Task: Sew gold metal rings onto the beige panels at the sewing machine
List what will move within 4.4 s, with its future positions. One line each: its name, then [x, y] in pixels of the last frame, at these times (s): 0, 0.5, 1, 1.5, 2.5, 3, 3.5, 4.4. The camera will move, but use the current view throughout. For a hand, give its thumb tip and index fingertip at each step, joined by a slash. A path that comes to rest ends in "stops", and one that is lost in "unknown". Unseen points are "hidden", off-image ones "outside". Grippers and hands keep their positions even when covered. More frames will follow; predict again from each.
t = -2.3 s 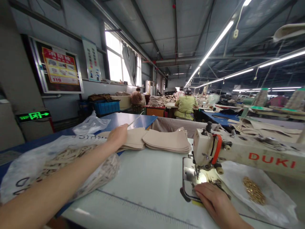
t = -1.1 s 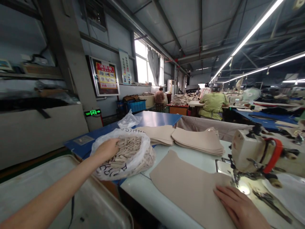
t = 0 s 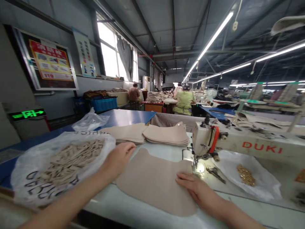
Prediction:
beige fabric panel: [153, 181] [158, 174] [162, 170] [166, 166] [165, 165] [164, 163] [159, 165] [159, 165]
small beige fabric strip: [132, 149] [151, 149] [168, 149] [183, 149] [183, 152] [183, 152] [187, 157] [190, 163]
gold metal ring: hidden hidden hidden hidden hidden hidden [227, 167] [194, 162]
white plastic bag of gold rings: [246, 176] [246, 176] [246, 176] [236, 158] [240, 165] stops
left hand: [133, 148]/[135, 150] [180, 159]/[180, 163] [179, 159]/[178, 162] [183, 153]/[182, 153] [182, 153]/[183, 153] [183, 153]/[184, 154] [186, 159]/[187, 161] [189, 165]/[188, 170]
right hand: [185, 186]/[175, 181] [187, 189]/[178, 182] [226, 176]/[218, 170] [263, 174]/[254, 172] [242, 171]/[234, 169] unknown

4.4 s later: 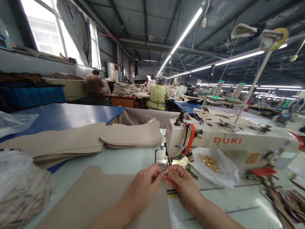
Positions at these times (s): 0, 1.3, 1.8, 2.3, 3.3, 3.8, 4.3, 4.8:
small beige fabric strip: [163, 172] [163, 177] [164, 176] [164, 180] [166, 175] stops
gold metal ring: [168, 170] [167, 177] [168, 175] [165, 178] [167, 174] [167, 175] [167, 174] [165, 177]
left hand: [163, 175]/[161, 182] [166, 171]/[163, 175] [168, 178]/[166, 175] [161, 183]/[162, 184] [166, 178]/[163, 176] [164, 178]/[164, 177] [167, 177]/[166, 182] [165, 179]/[167, 181]
right hand: [168, 173]/[169, 172] [167, 177]/[171, 178] [168, 174]/[171, 176] [164, 190]/[166, 181] [167, 178]/[170, 181] [167, 177]/[169, 179] [168, 177]/[168, 181] [171, 181]/[169, 184]

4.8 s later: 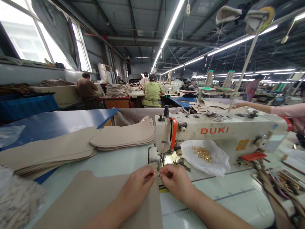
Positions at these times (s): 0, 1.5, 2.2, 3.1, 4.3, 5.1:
beige fabric panel: [100, 198] [101, 216] [103, 208] [107, 201] [107, 201] [116, 191]
left hand: [155, 176]/[158, 177] [154, 174]/[155, 180] [154, 174]/[156, 181] [157, 173]/[157, 180] [156, 174]/[158, 180] [162, 168]/[165, 171]
right hand: [162, 177]/[160, 180] [159, 173]/[158, 176] [162, 197]/[162, 194] [159, 196]/[158, 198] [158, 192]/[158, 191] [165, 180]/[166, 180]

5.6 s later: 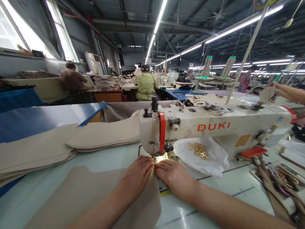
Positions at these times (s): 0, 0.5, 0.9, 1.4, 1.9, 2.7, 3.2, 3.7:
beige fabric panel: [95, 194] [101, 190] [96, 200] [94, 201] [98, 195] [101, 195] outside [49, 211]
left hand: [153, 165]/[156, 168] [153, 164]/[156, 167] [152, 167]/[157, 166] [150, 175]/[158, 168] [150, 173]/[158, 168] [151, 171]/[157, 166] [135, 194]/[144, 176] outside/[40, 225]
right hand: [156, 178]/[156, 178] [156, 177]/[156, 175] [156, 180]/[155, 179] [155, 186]/[155, 184] [155, 183]/[155, 183] [155, 181]/[155, 181] [146, 203]/[145, 201] [149, 198]/[141, 191]

